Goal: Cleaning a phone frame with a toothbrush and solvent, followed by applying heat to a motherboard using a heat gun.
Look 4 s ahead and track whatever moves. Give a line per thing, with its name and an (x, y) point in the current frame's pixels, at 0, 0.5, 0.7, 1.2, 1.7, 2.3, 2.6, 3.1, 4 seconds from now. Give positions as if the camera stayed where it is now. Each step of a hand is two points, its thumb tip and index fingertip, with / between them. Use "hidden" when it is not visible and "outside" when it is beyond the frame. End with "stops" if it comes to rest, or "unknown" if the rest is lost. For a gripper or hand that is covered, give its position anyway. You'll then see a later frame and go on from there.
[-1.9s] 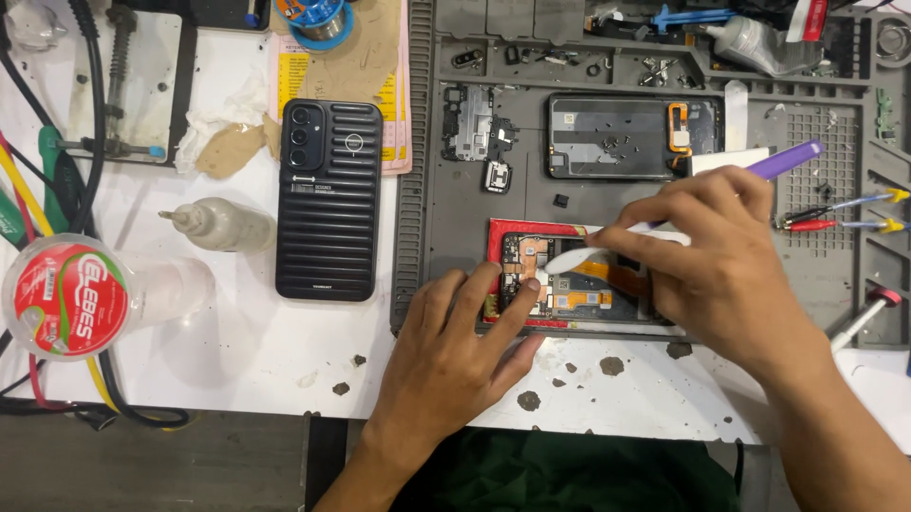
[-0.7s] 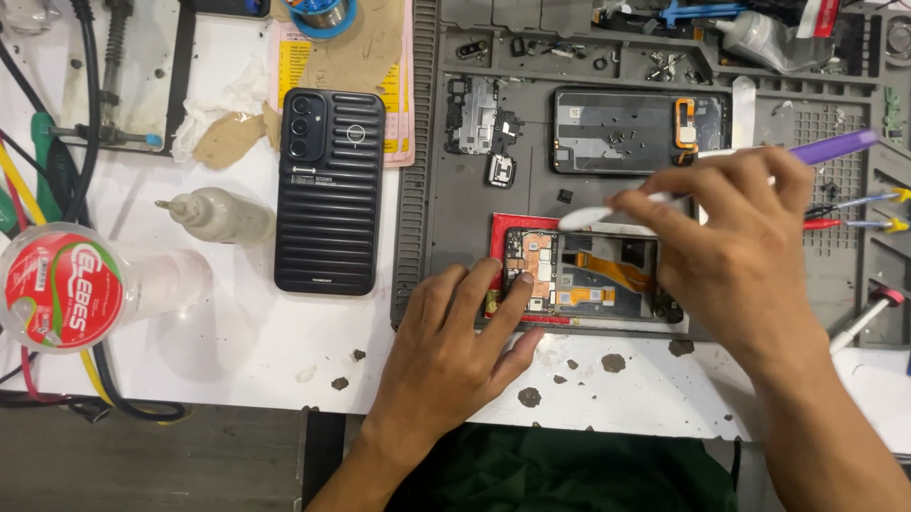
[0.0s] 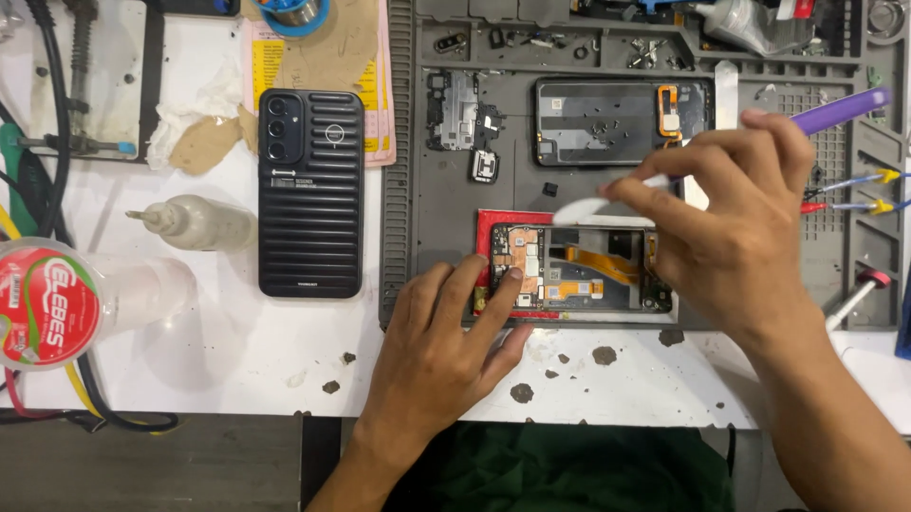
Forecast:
purple and white toothbrush: (719, 159) (769, 162) (768, 205) (726, 216) (694, 319) (621, 242) (593, 242) (628, 259) (671, 276)
left hand: (523, 323)/(511, 278) (570, 341)/(547, 259) (590, 338)/(565, 253) (586, 331)/(561, 258) (542, 310)/(534, 278) (526, 314)/(514, 273) (523, 315)/(513, 265) (529, 318)/(526, 285) (487, 276)/(486, 254)
right hand: (663, 202)/(604, 194) (721, 173)/(663, 171) (708, 225)/(651, 222) (686, 233)/(634, 215) (629, 335)/(643, 298) (580, 271)/(533, 285) (543, 296)/(552, 295) (587, 293)/(562, 295) (606, 269)/(551, 238)

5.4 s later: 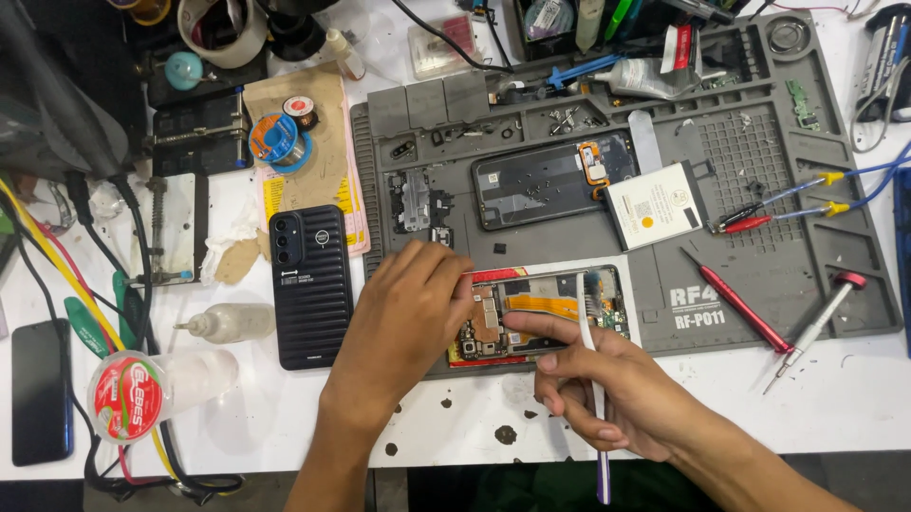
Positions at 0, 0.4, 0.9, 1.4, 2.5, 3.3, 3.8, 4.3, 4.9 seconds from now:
purple and white toothbrush: (595, 387) (594, 383) (592, 375) (584, 372) (578, 375) (571, 371) (679, 326) (669, 322) (637, 313)
left hand: (464, 277)/(464, 273) (462, 292)/(455, 299) (466, 302)/(462, 263) (495, 363)/(456, 275) (494, 360)/(471, 283) (495, 367)/(458, 272) (487, 366)/(448, 273) (480, 369)/(442, 270) (479, 360)/(433, 272)
right hand: (545, 364)/(501, 322) (548, 358)/(501, 323) (547, 353)/(501, 322) (544, 350)/(503, 323) (537, 354)/(503, 319) (541, 357)/(505, 325) (685, 321)/(682, 265) (673, 326)/(693, 278) (622, 334)/(625, 322)

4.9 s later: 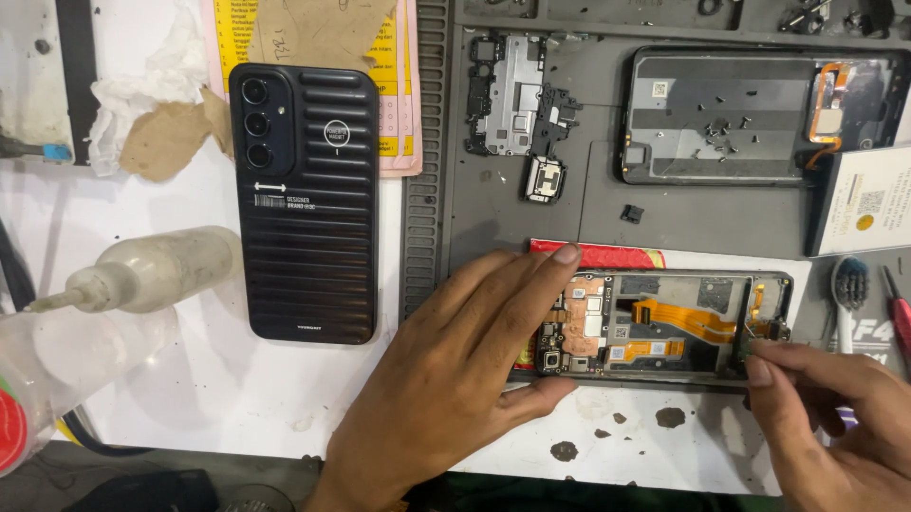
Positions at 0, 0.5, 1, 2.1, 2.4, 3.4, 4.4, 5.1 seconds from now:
phone motherboard with copper shielding: (576, 324) (576, 324) (576, 324) (576, 324) (576, 324) (578, 317) (521, 361) (466, 375)
left hand: (576, 379)/(567, 260) (575, 383)/(542, 265) (578, 390)/(542, 274) (574, 386)/(542, 280) (575, 388)/(543, 278) (577, 388)/(546, 275) (552, 431)/(506, 281) (527, 450)/(436, 279)
right hand: (759, 364)/(766, 348) (667, 444)/(637, 337) (690, 454)/(630, 343) (690, 433)/(622, 335) (691, 433)/(622, 325) (670, 476)/(585, 355) (674, 422)/(655, 361) (611, 365)/(640, 349)

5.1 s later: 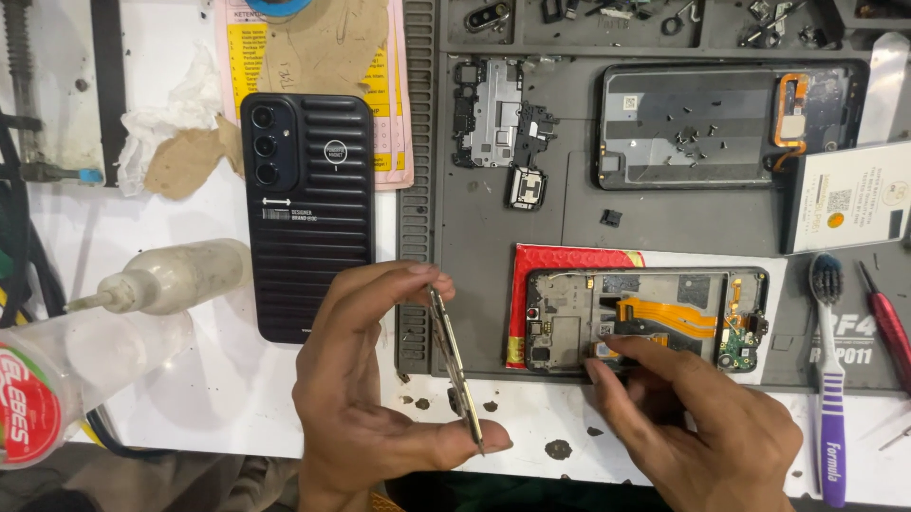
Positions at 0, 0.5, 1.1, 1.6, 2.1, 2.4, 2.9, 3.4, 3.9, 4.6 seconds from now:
phone motherboard with copper shielding: (454, 367) (475, 364) (657, 418) (653, 436) (670, 438) (667, 435) (668, 435) (666, 431) (671, 426) (685, 419)
left hand: (510, 435)/(423, 277) (525, 424)/(436, 282) (609, 462)/(584, 336) (545, 312)/(551, 316) (543, 304)/(550, 306) (548, 302)/(556, 309) (530, 310)/(541, 300) (548, 307)/(559, 315) (552, 312)/(555, 316) (688, 480)/(665, 410)
right hand: (598, 363)/(625, 346) (619, 371)/(626, 347) (709, 407)/(692, 380) (698, 421)/(678, 399) (715, 422)/(691, 399) (712, 419)/(692, 393) (714, 418)/(692, 395) (712, 419)/(694, 392) (725, 418)/(697, 392) (732, 421)/(714, 386)

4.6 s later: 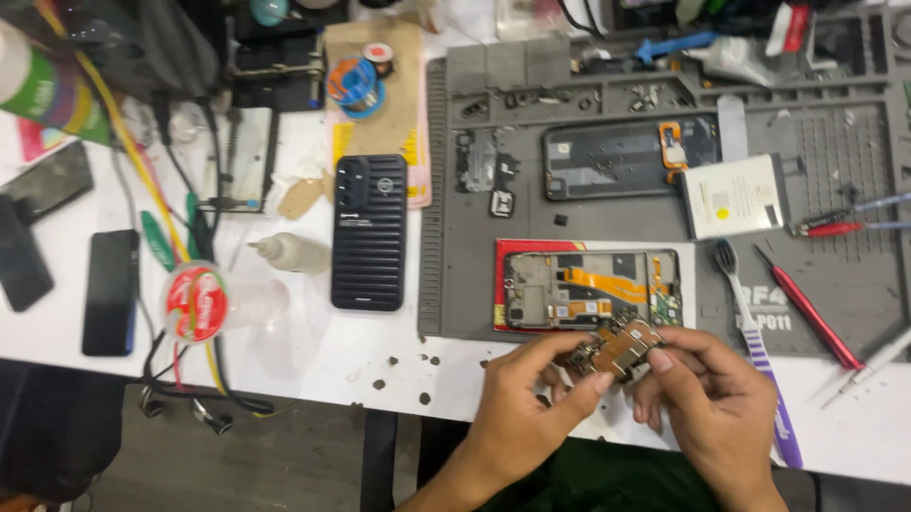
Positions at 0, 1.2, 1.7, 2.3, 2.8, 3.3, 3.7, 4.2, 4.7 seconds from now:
phone motherboard with copper shielding: (615, 351) (616, 359) (614, 352) (607, 346) (615, 344) (616, 341) (605, 319) (594, 321) (576, 346)
left hand: (604, 378)/(595, 339) (589, 377)/(602, 376) (575, 366)/(577, 362) (550, 355)/(547, 354) (577, 362)/(579, 353) (578, 360)/(580, 345) (580, 363)/(578, 344) (580, 364)/(575, 348) (565, 373)/(563, 346)
right hand: (656, 357)/(645, 337) (585, 388)/(655, 316) (583, 386)/(666, 315) (605, 395)/(681, 319) (663, 364)/(666, 305) (657, 382)/(679, 364) (614, 386)/(589, 344) (619, 394)/(585, 349) (593, 366)/(581, 360)

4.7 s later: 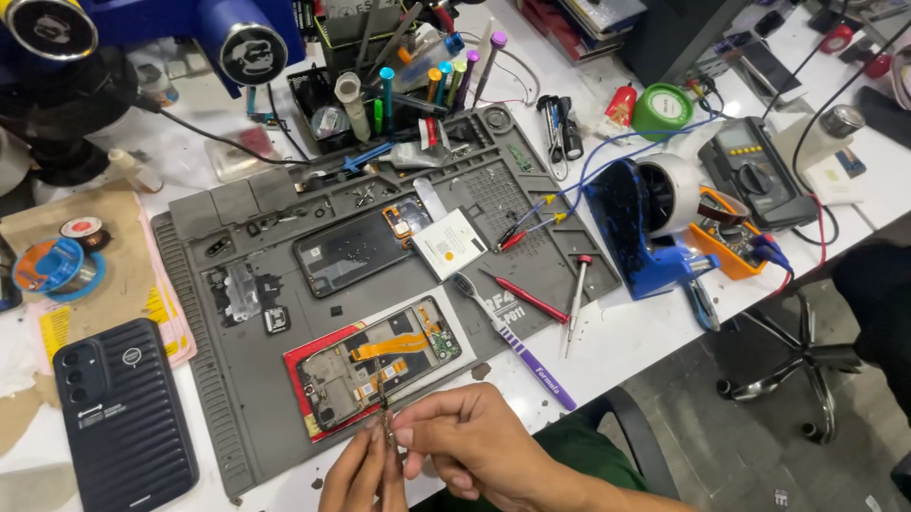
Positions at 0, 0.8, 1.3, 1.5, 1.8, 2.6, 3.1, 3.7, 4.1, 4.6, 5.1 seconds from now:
phone motherboard with copper shielding: (386, 420) (384, 410) (386, 413) (363, 389) (275, 414) (342, 419) (363, 438) (376, 439) (328, 413) (330, 410) (367, 423)
small dark camera module: hidden hidden hidden hidden hidden hidden hidden hidden (396, 320) (394, 290) (383, 299)
left hand: (393, 449)/(380, 426) (393, 444)/(377, 428) (389, 437)/(369, 425) (356, 429)/(345, 421) (250, 455)/(253, 444) (349, 447)/(331, 427) (372, 455)/(354, 442) (379, 459)/(365, 449) (324, 443)/(308, 425) (321, 434)/(309, 411) (349, 450)/(346, 428)
right hand: (399, 430)/(390, 429) (394, 429)/(394, 435) (389, 430)/(393, 436) (412, 414)/(408, 416) (402, 318)/(403, 318) (374, 432)/(371, 418) (374, 438)/(374, 420) (385, 439)/(396, 431) (413, 325)/(416, 326) (405, 287)/(413, 282) (395, 422)/(386, 409)

